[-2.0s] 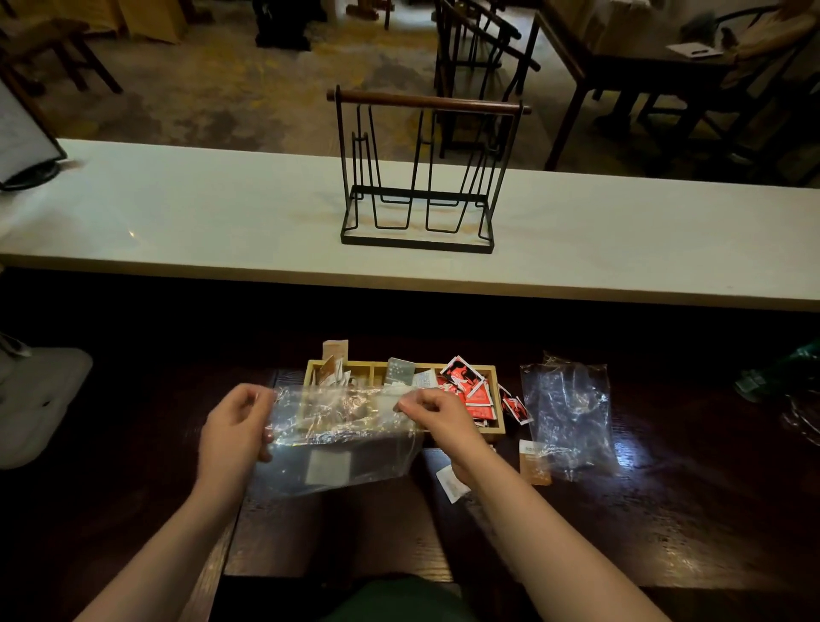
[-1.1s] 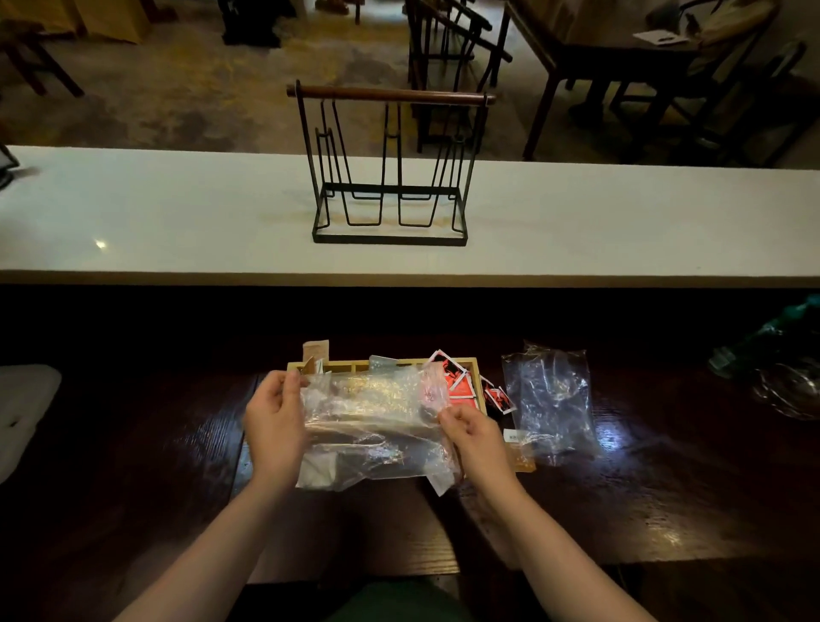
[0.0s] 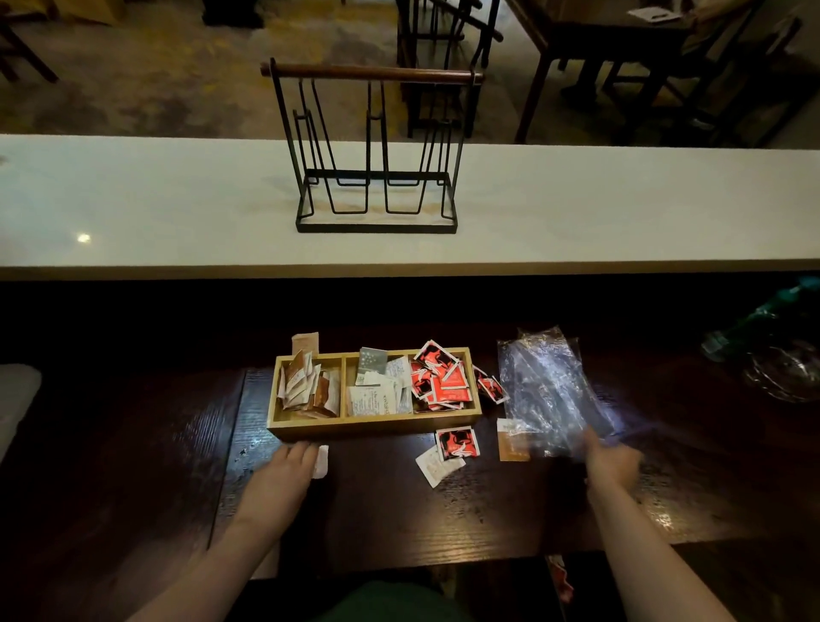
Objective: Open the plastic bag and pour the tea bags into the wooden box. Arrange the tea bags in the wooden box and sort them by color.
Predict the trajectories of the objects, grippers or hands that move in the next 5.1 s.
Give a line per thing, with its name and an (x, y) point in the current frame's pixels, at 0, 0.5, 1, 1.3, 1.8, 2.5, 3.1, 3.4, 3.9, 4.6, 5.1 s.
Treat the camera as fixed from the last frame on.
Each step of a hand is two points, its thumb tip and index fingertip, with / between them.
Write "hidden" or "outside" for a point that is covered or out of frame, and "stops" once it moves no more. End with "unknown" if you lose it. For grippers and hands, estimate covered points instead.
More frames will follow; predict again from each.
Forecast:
white-backed tea packet: (316, 462) (292, 434) (311, 378) (314, 384) hidden hidden hidden hidden hidden hidden hidden
red and black tea packet: (457, 442) (457, 442) (448, 444) (448, 447) (461, 451) (438, 386) (438, 386) hidden hidden hidden hidden
red and black tea packet: (491, 386) (491, 386) (491, 386) (491, 386) (491, 386) (488, 387) (484, 350) (429, 351) hidden hidden hidden
left hand: (281, 516)/(304, 468) (289, 439)/(292, 434) (305, 386)/(300, 366) (309, 392)/(304, 362) (336, 395)/(331, 374) (330, 403)/(327, 387) (332, 403)/(329, 380) (335, 410)/(326, 368) (345, 392)/(331, 376) (315, 328)/(311, 311) (319, 354)/(317, 328)
right hand: (583, 431)/(608, 458) (564, 422)/(569, 416) (457, 451)/(449, 423) (458, 455)/(455, 432) (451, 448)/(458, 433) (499, 407)/(484, 360) (488, 362)/(474, 336) (420, 383)/(415, 353) (410, 381)/(412, 341) (409, 374)/(413, 350) (364, 397)/(363, 372)

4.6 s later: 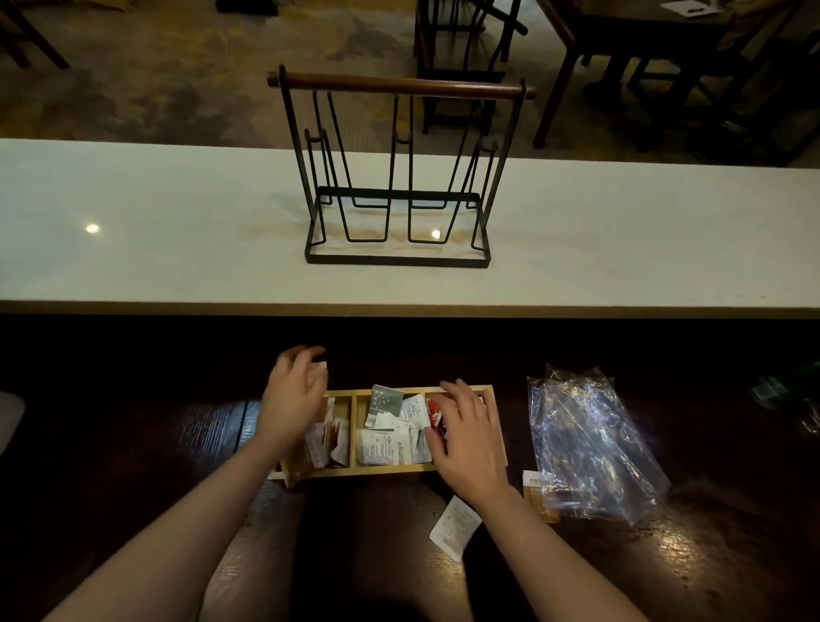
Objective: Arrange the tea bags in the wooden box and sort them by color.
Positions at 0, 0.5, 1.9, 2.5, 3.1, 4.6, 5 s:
brown and white tea packet: (318, 373) (323, 379) (326, 459) (401, 538) (375, 522) hidden hidden
white-backed tea packet: (455, 528) (455, 528) (508, 504) (411, 508) (389, 518) hidden hidden
brown and white tea packet: (541, 495) (541, 495) hidden (409, 513) (390, 514) hidden hidden
left hand: (323, 366)/(319, 345) (326, 387)/(325, 357) (290, 483)/(320, 483) (399, 505)/(407, 516) (376, 500)/(374, 461) (327, 462)/(326, 407) (330, 452)/(322, 400)
right hand: (427, 424)/(431, 394) (376, 448)/(375, 415) (505, 505)/(515, 484) (416, 501)/(399, 495) (397, 507)/(383, 507) (327, 418)/(331, 387) (328, 445)/(329, 384)

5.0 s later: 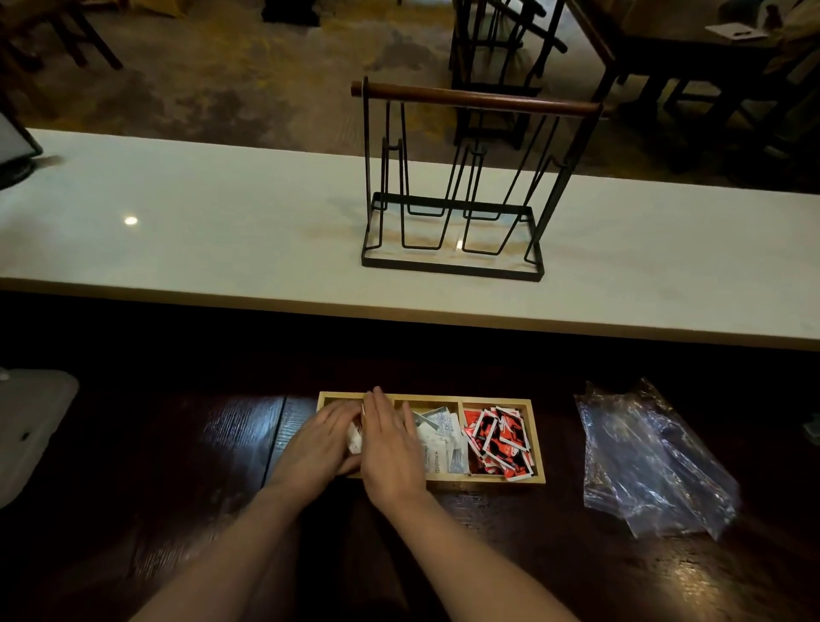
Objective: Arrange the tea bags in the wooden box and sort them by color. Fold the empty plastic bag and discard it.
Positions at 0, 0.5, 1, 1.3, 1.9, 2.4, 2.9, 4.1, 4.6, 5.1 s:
clear plastic zip bag: (657, 460) (657, 460) (657, 460) (657, 460) (676, 466) (655, 454) (553, 442) (553, 485) (477, 536) (465, 498)
crinkled clear plastic bags: (633, 457) (633, 457) (633, 457) (633, 457) (653, 458) (641, 447) (545, 434) (410, 472) (447, 497) (455, 491)
left hand: (369, 453)/(363, 401) (380, 456)/(380, 400) (381, 446)/(379, 418) (384, 450)/(381, 419) (380, 447)/(378, 416) (385, 451)/(380, 410) (442, 438)/(430, 399) (376, 447)/(375, 429) (417, 429)/(449, 425) (406, 423)/(433, 416)
right hand: (366, 446)/(371, 385) (483, 452)/(488, 412) (471, 422)/(482, 418) (469, 451)/(482, 426) (578, 459)/(612, 419) (617, 461)/(596, 422) (569, 446)/(566, 395) (598, 474)/(553, 416) (479, 409)/(478, 412) (506, 389)/(527, 370)

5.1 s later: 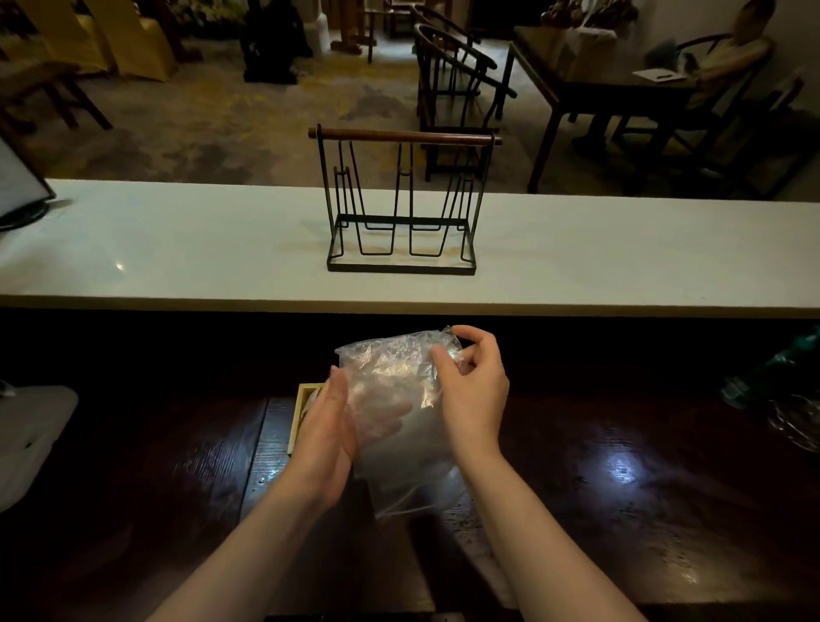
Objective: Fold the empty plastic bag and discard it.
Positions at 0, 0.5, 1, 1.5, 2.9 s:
clear plastic zip bag: (402, 421) (400, 420) (411, 432) (424, 399) outside
crinkled clear plastic bags: (397, 421) (397, 415) (410, 434) (422, 400) outside
left hand: (354, 366)/(381, 371) (372, 390)/(371, 352) (364, 407)/(379, 401) (394, 421)/(401, 419) (620, 534)/(633, 517)
right hand: (435, 345)/(451, 330) (420, 407)/(421, 406) (451, 424)/(442, 426) (464, 381)/(464, 356) outside

